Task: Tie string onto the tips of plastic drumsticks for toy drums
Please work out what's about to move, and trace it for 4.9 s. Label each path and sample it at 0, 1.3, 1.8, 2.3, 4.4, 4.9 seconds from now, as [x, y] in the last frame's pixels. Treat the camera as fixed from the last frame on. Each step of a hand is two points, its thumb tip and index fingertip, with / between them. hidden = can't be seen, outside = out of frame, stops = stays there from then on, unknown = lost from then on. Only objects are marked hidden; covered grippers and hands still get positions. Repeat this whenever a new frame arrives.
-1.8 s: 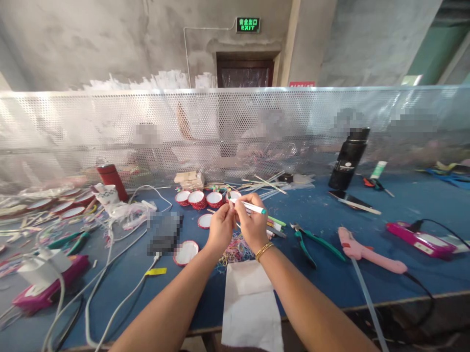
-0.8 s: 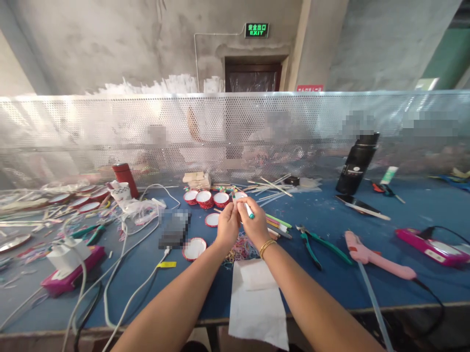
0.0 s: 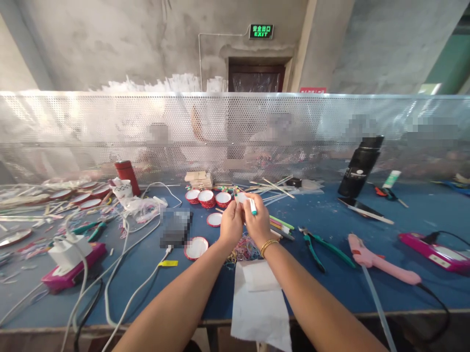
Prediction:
white marker with teal end: [252, 205] [264, 207] stops
right hand: [246, 200]/[244, 197] [254, 200]/[253, 201] [252, 202]/[253, 206] stops

